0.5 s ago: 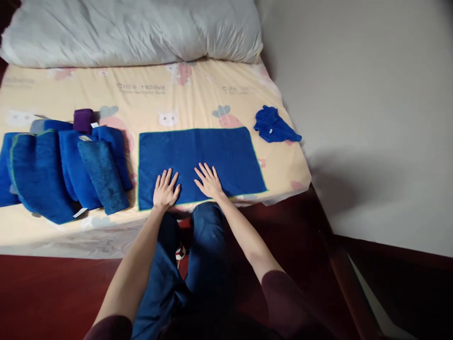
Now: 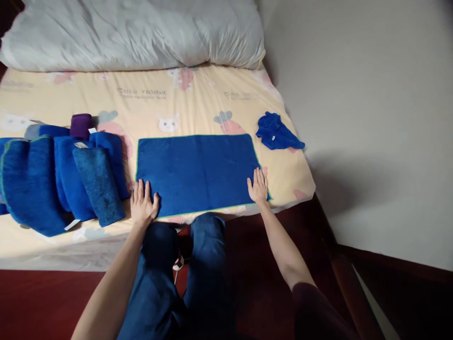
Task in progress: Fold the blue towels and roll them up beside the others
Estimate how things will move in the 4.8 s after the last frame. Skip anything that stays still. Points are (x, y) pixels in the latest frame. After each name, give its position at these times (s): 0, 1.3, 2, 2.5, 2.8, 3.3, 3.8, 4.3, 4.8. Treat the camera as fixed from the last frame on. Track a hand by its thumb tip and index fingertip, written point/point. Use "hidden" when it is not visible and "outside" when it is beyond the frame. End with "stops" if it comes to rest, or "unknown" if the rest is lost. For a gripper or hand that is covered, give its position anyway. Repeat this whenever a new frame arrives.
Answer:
left hand: (157, 194)/(148, 180) (159, 162)/(148, 151) (161, 143)/(151, 133) (153, 210)/(151, 193) (143, 246)/(145, 227) (166, 296)/(164, 274) (179, 280)/(176, 257) (178, 272)/(177, 251) (183, 260)/(181, 245)
right hand: (250, 178)/(256, 169) (243, 152)/(248, 146) (243, 139)/(247, 131) (255, 184)/(257, 174) (254, 244)/(254, 228) (218, 293)/(233, 269) (226, 298)/(232, 278) (215, 232)/(214, 228) (211, 214)/(209, 212)

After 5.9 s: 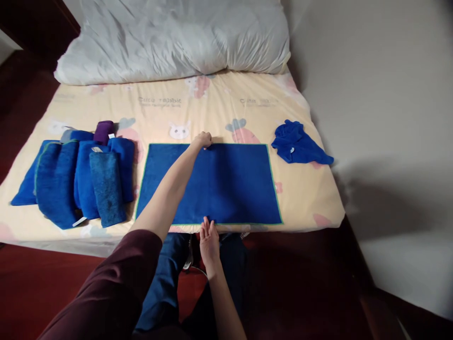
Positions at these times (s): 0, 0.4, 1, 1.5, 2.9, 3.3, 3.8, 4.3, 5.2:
blue towel with green trim: (210, 183) (209, 183) (203, 205) (171, 306) (169, 232) (176, 161) (189, 193) (191, 199) (187, 210)
left hand: (210, 145)/(209, 144) (208, 137)/(208, 137) (178, 110)/(179, 112) unknown

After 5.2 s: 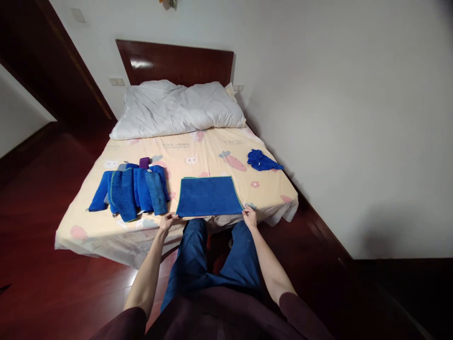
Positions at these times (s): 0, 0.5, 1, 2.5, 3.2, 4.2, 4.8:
left hand: (180, 214)/(178, 216) (184, 198)/(181, 200) (186, 177)/(186, 178) (184, 173)/(184, 172) (195, 181)/(191, 175) (178, 251)/(180, 244) (181, 227)/(185, 220)
right hand: (242, 211)/(241, 208) (234, 202)/(236, 202) (227, 177)/(232, 182) (226, 171)/(226, 170) (225, 178)/(228, 174) (250, 220)/(247, 216) (245, 215)/(242, 211)

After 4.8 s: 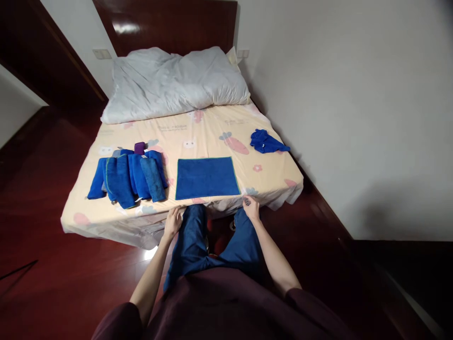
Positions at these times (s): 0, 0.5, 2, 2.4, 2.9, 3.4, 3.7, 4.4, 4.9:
left hand: (179, 214)/(183, 207) (179, 199)/(184, 194) (177, 198)/(179, 198) (174, 194)/(175, 198) (174, 193)/(175, 197) (174, 193)/(176, 196) (174, 192)/(176, 196) (175, 197)/(176, 195) (180, 201)/(184, 191)
right hand: (244, 201)/(242, 197) (237, 196)/(233, 190) (239, 193)/(235, 190) (236, 187)/(240, 193) (236, 187)/(238, 192) (237, 188)/(237, 192) (237, 188)/(236, 190) (241, 187)/(242, 185) (235, 197)/(230, 190)

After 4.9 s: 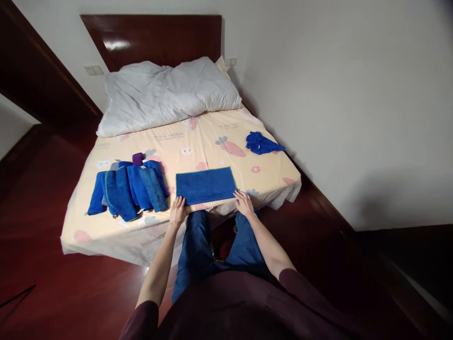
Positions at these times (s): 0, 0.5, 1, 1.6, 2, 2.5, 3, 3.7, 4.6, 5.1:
left hand: (183, 209)/(186, 198) (181, 203)/(185, 197) (175, 214)/(180, 206) (175, 210)/(178, 208) (174, 205)/(176, 211) (175, 206)/(177, 212) (176, 207)/(175, 209) (177, 209)/(180, 203) (180, 209)/(182, 200) (176, 209)/(180, 201)
right hand: (237, 200)/(232, 194) (237, 196)/(231, 191) (242, 199)/(234, 195) (239, 196)/(236, 194) (238, 191)/(239, 196) (238, 191)/(239, 197) (239, 193)/(239, 193) stops

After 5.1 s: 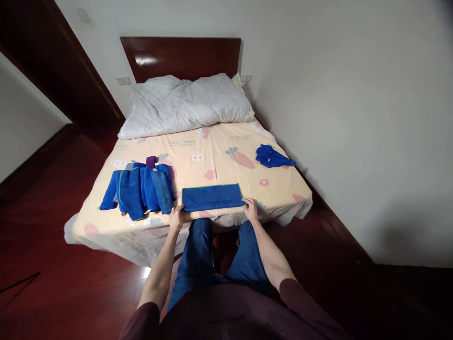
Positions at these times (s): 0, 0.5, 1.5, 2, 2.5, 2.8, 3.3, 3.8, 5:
left hand: (181, 213)/(186, 206) (181, 210)/(182, 206) (183, 208)/(182, 206) (185, 211)/(190, 208) (185, 214)/(187, 205) (184, 208)/(186, 205) (182, 205)/(181, 204) (184, 205)/(183, 201) (192, 199)/(193, 199)
right hand: (246, 206)/(240, 200) (245, 201)/(243, 200) (243, 202)/(243, 202) (244, 205)/(238, 201) (245, 208)/(239, 201) (244, 204)/(240, 199) (243, 198)/(242, 202) (242, 200)/(243, 197) (235, 211)/(230, 205)

